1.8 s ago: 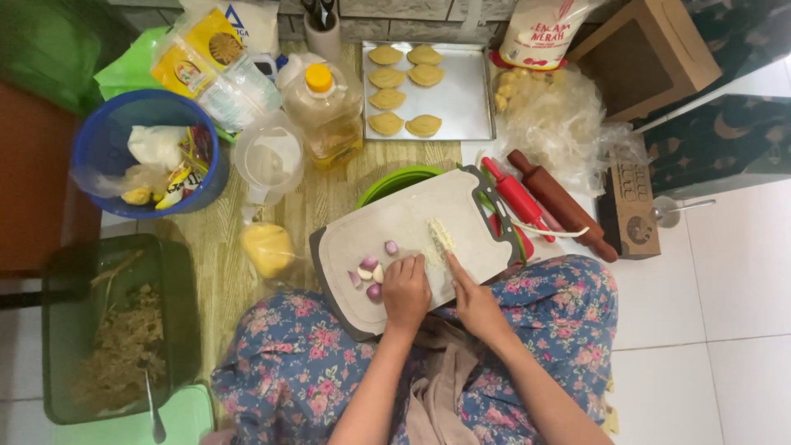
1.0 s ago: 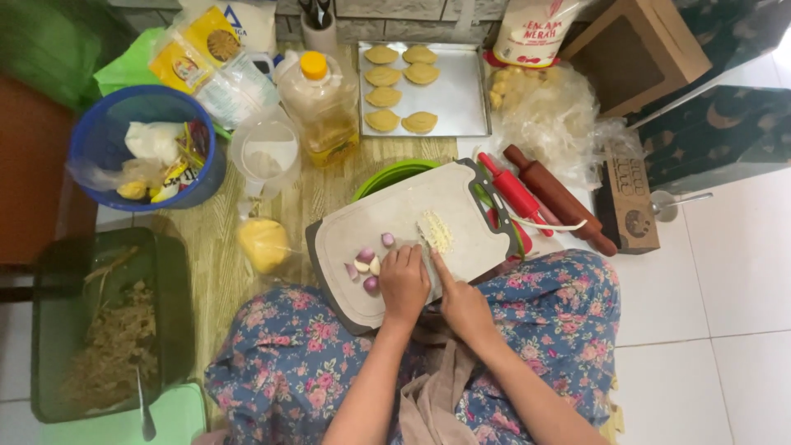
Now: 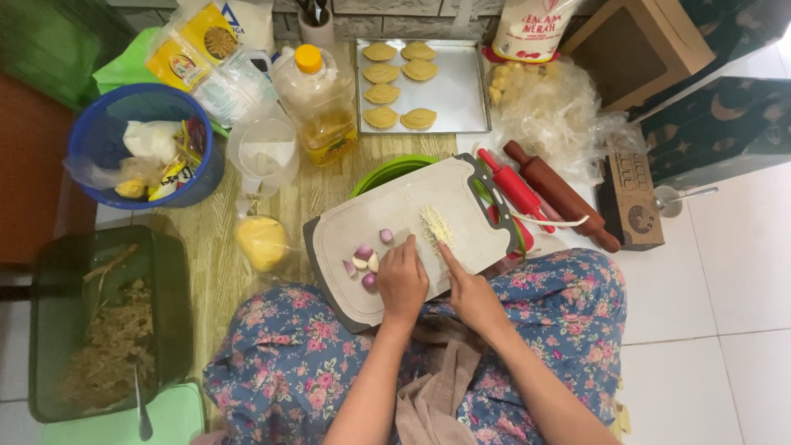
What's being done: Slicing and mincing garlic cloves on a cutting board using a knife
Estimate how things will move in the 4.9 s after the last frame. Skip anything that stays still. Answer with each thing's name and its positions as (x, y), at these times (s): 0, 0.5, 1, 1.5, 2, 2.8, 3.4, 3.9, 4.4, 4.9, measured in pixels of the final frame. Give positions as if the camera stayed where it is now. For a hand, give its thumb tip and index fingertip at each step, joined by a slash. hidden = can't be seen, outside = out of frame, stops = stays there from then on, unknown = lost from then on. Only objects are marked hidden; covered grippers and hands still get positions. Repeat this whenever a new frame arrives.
small kitchen knife: (435, 237) (436, 239) (430, 240) (436, 238) (442, 235) (439, 236) (440, 237) (445, 233) (453, 228) (438, 234)
right hand: (452, 276)/(440, 242) (453, 278)/(441, 245) (449, 280)/(436, 246) (455, 280)/(441, 246) (460, 279)/(446, 244) (458, 279)/(445, 245) (459, 278)/(447, 245) (461, 275)/(448, 242) (465, 270)/(455, 236) (458, 278)/(444, 242)

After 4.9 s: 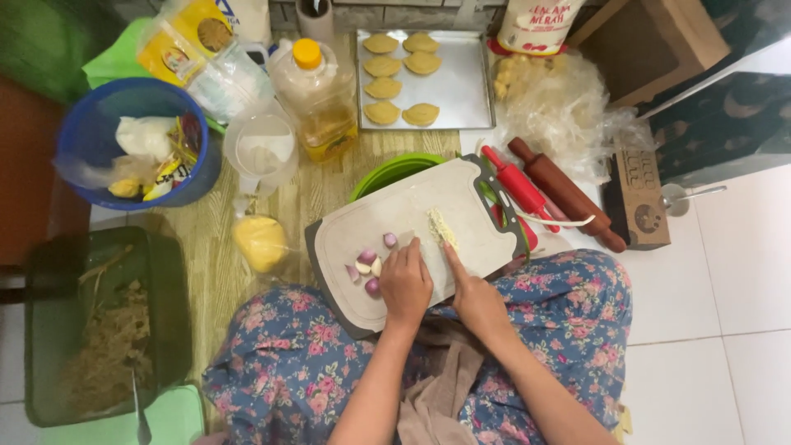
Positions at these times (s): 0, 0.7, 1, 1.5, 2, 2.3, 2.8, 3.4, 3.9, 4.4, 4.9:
small kitchen knife: (440, 236) (446, 233) (435, 240) (441, 235) (433, 238) (442, 236) (439, 238) (441, 233) (449, 229) (462, 225) (440, 233)
right hand: (460, 281)/(446, 244) (461, 275)/(449, 241) (456, 281)/(441, 245) (458, 276)/(443, 241) (452, 279)/(438, 244) (459, 273)/(447, 242) (456, 279)/(444, 245) (458, 277)/(445, 240) (465, 271)/(451, 237) (470, 267)/(463, 232) (458, 276)/(444, 236)

